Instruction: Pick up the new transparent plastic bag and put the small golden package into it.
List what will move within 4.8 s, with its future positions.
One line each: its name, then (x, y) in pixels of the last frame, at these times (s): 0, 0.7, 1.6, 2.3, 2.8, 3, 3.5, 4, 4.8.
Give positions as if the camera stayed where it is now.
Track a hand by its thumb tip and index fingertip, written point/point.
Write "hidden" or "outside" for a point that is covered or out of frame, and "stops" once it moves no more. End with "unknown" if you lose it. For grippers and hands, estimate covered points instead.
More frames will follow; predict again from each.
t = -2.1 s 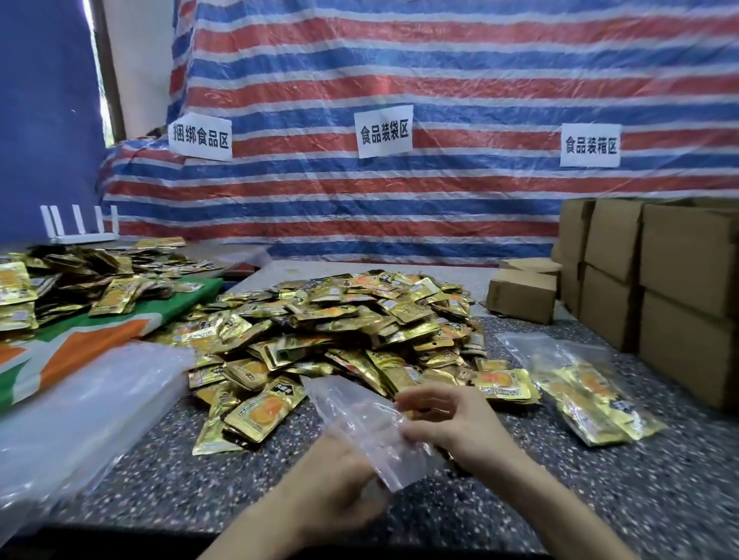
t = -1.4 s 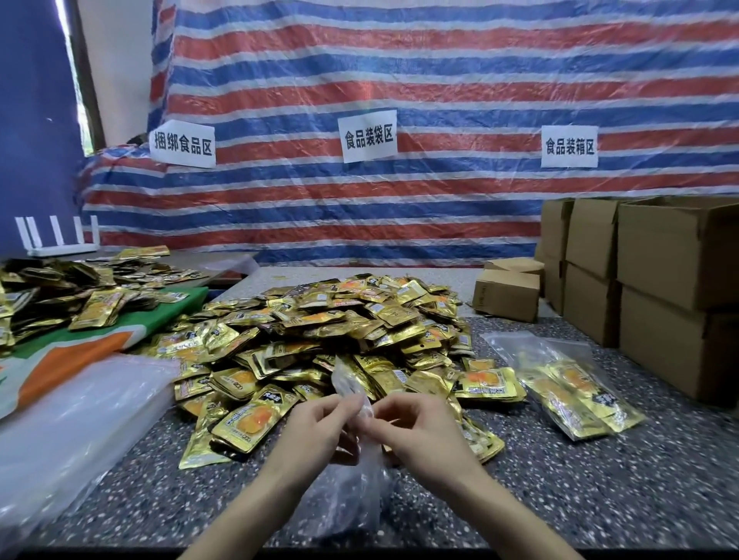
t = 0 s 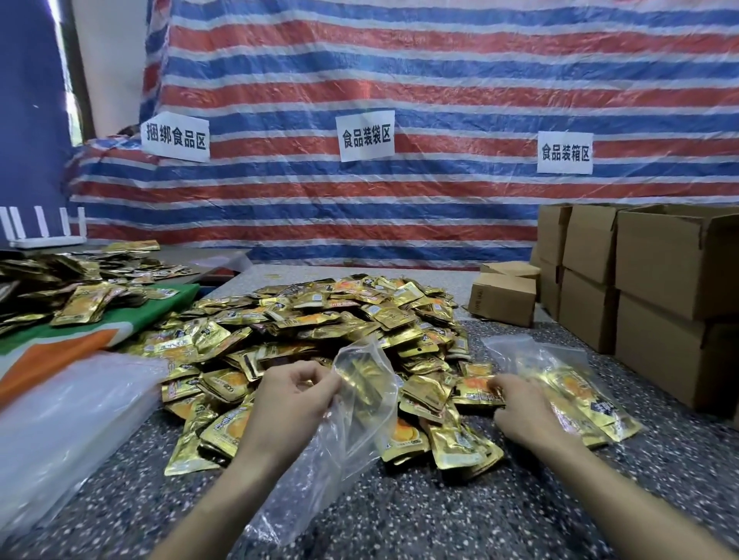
transparent zip bag: (335, 439) (344, 442) (351, 440) (351, 410) (355, 418) (354, 418) (357, 425) (345, 430) (329, 414)
small golden package: (477, 390) (483, 354) (375, 394) (288, 454) (296, 432) (298, 433) (289, 470) (282, 480) (268, 473)
small golden package: hidden (481, 387) (481, 387) (481, 387) (479, 379) (474, 378) (448, 276) (379, 337) (331, 427)
left hand: (338, 374)/(340, 401) (347, 383)/(342, 416) (347, 361)/(353, 392) (316, 310)/(328, 341) (328, 330)/(335, 358) (328, 332)/(337, 359) (330, 334)/(341, 355) (335, 324)/(343, 352) (297, 325)/(306, 327)
right hand: (509, 419)/(485, 382) (516, 329)/(513, 326) (403, 322)/(404, 325) (450, 311)/(449, 321) (455, 391)/(498, 384) (458, 393)/(490, 386) (479, 284)/(487, 249) (383, 347)/(388, 306) (370, 351)/(357, 363)

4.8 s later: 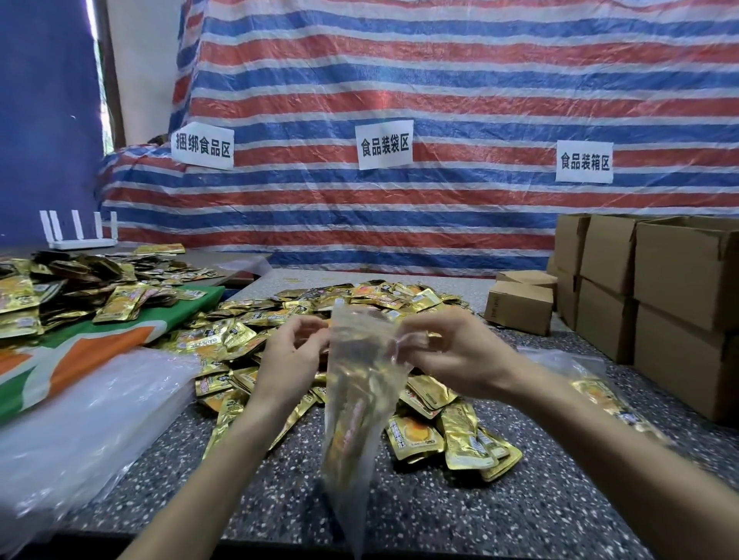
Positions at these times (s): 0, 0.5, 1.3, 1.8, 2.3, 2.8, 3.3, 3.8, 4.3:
transparent zip bag: (358, 410) (374, 406) (376, 396) (381, 399) (385, 411) (383, 409) (385, 406) (388, 410) (400, 405)
small golden package: (343, 439) (334, 429) (343, 429) (350, 431) (353, 435) (349, 436) (352, 438) (352, 437) (359, 433)
small golden package: (361, 421) (380, 446) (397, 438) (404, 440) (406, 446) (405, 446) (409, 447) (410, 446) (420, 449)
left hand: (327, 326)/(335, 328) (320, 343)/(332, 345) (307, 322)/(315, 314) (325, 323)/(329, 321) (336, 326)/(339, 329) (331, 322)/(333, 325) (327, 320)/(333, 323) (322, 320)/(326, 320) (342, 313)/(351, 319)
right hand: (398, 352)/(386, 362) (427, 333)/(419, 354) (448, 323)/(442, 292) (428, 312)/(430, 283) (337, 323)/(341, 329) (346, 323)/(354, 330) (412, 332)/(416, 337) (460, 335)/(461, 342) (436, 388)/(439, 345)

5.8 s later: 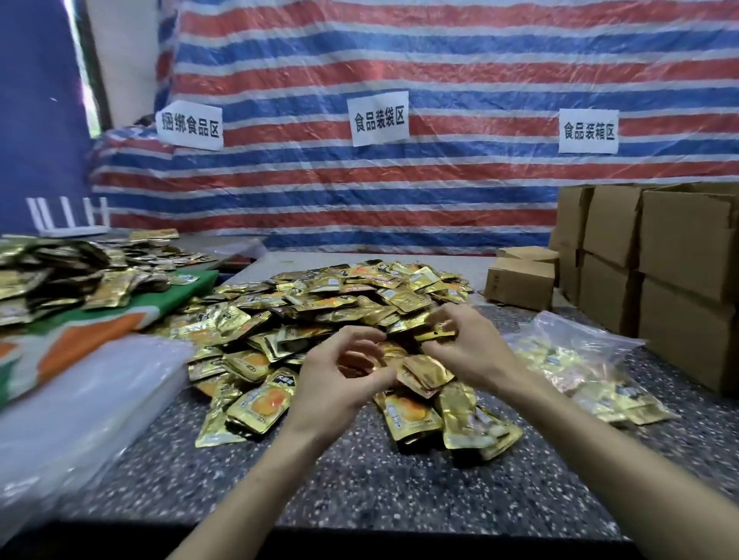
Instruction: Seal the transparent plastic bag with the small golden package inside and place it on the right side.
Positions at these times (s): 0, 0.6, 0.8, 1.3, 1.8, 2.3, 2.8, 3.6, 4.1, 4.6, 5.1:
transparent zip bag: hidden (78, 405) (82, 400) (138, 342) (393, 322) (392, 382) (372, 401) (348, 432) (361, 430) (378, 402) (378, 384)
small golden package: (462, 417) (462, 417) (462, 417) (462, 417) (462, 417) (462, 417) (462, 417) (475, 334) (419, 317) (380, 412) (372, 428)
left hand: (401, 371)/(391, 346) (115, 419)/(93, 421) (119, 397)/(96, 412) (143, 312)/(130, 351) (371, 379)/(364, 374) (407, 358)/(395, 382) (359, 338)/(364, 378) (363, 342)/(365, 385) (367, 348)/(373, 388) (370, 323)/(399, 356) (340, 306)/(368, 340)
right hand: (421, 344)/(423, 321) (365, 381)/(361, 370) (374, 384)/(369, 378) (399, 364)/(395, 364) (421, 286)/(389, 333) (400, 393)/(409, 408) (429, 332)/(448, 381) (490, 303)/(484, 324) (448, 273)/(439, 305) (382, 314)/(388, 326) (435, 295)/(419, 312)

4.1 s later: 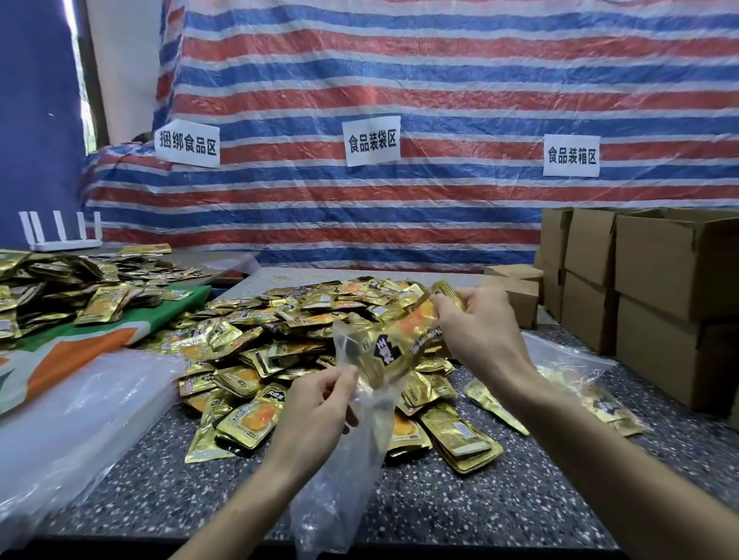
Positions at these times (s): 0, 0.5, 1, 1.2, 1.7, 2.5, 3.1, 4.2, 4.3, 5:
transparent zip bag: (346, 445) (363, 416) (362, 399) (350, 393) (342, 394) (352, 396) (348, 415) (342, 402) (343, 400) (363, 401)
small golden package: (402, 335) (364, 425) (355, 441) (342, 439) (338, 440) (346, 438) (340, 460) (369, 446) (370, 444) (405, 433)
small golden package: (405, 434) (405, 434) (405, 434) (405, 434) (395, 419) (418, 255) (358, 349) (320, 434) (320, 433) (359, 441)
left hand: (354, 364)/(358, 403) (356, 340)/(383, 372) (327, 323)/(353, 356) (319, 322)/(338, 363) (311, 324)/(323, 370) (327, 327)/(341, 371) (333, 318)/(351, 362) (289, 309)/(295, 307) (284, 309)/(288, 306) (318, 319)/(319, 325)
right hand: (430, 293)/(422, 323) (368, 331)/(374, 343) (418, 314)/(403, 330) (415, 441)/(395, 406) (395, 409)/(385, 394) (473, 244)/(444, 254) (374, 305)/(380, 329) (403, 342)/(407, 312) (410, 338)/(409, 315) (367, 317)/(372, 290)

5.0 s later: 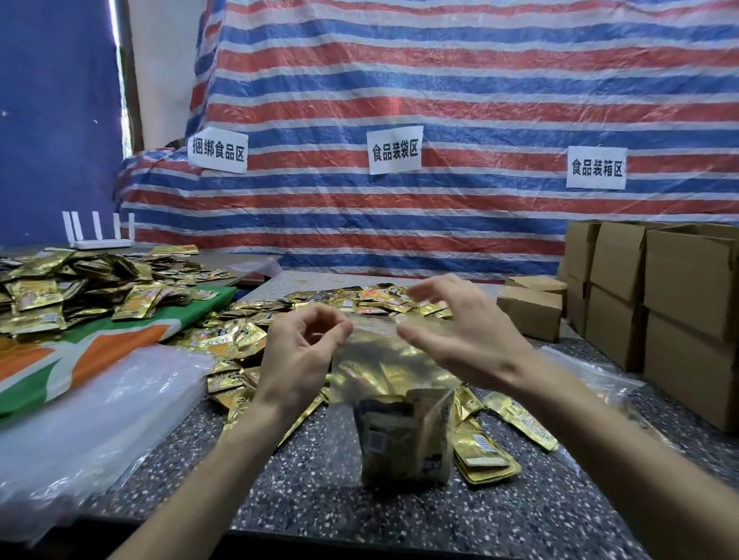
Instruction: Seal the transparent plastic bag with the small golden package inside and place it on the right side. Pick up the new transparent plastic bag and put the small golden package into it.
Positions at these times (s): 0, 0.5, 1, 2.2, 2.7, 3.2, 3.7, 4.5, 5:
transparent zip bag: (390, 404) (395, 409) (392, 413) (411, 405) (436, 406) (425, 401) (513, 333) (556, 396) (556, 396)
small golden package: (431, 436) (433, 436) (431, 437) (434, 435) (439, 437) (432, 436) (485, 387) hidden hidden
small golden package: (387, 441) (388, 444) (386, 448) (386, 444) (391, 446) (384, 443) (460, 350) hidden hidden
left hand: (349, 324)/(350, 329) (351, 326)/(352, 326) (353, 327)/(359, 329) (343, 319)/(349, 321) (343, 326)/(350, 329) (349, 313)/(359, 318) (442, 343)/(436, 306) (449, 406)/(456, 423) (249, 385)/(244, 381)
right hand: (396, 324)/(401, 299) (365, 325)/(361, 326) (355, 327)/(357, 329) (447, 341)/(447, 346) (475, 350)/(476, 353) (431, 442)/(433, 374) (501, 340)/(506, 343) (482, 391)/(481, 410) (388, 392)/(384, 392)

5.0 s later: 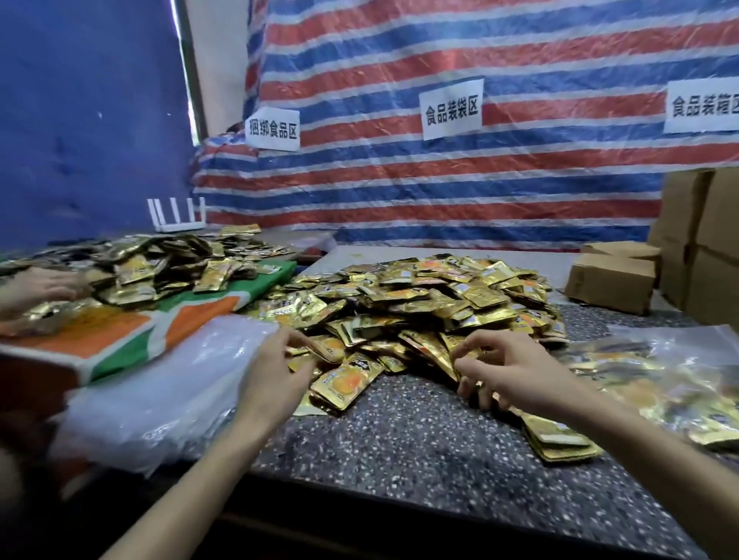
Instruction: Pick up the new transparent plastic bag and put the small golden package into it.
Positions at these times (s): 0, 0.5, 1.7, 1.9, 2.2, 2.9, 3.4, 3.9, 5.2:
transparent zip bag: (179, 387) (185, 377) (468, 412) (456, 414) (442, 431) (441, 416) (435, 419) (456, 437) (463, 377)
small golden package: (558, 436) (558, 436) (558, 436) (558, 436) (558, 436) (558, 436) (547, 415) (539, 289) (461, 426)
left hand: (315, 351)/(310, 348) (218, 387)/(192, 393) (451, 451)/(475, 412) (452, 408)/(466, 411) (464, 394)/(464, 412) (425, 333)/(431, 352) (430, 333)/(427, 361) (457, 339)/(450, 379) (409, 288)/(422, 325)
right hand: (454, 362)/(450, 362) (464, 383)/(459, 387) (453, 396)/(460, 411) (461, 414)/(464, 413) (463, 375)/(463, 406) (536, 317)/(524, 365) (541, 425)/(564, 407) (562, 281)/(566, 280) (526, 414)/(491, 352)

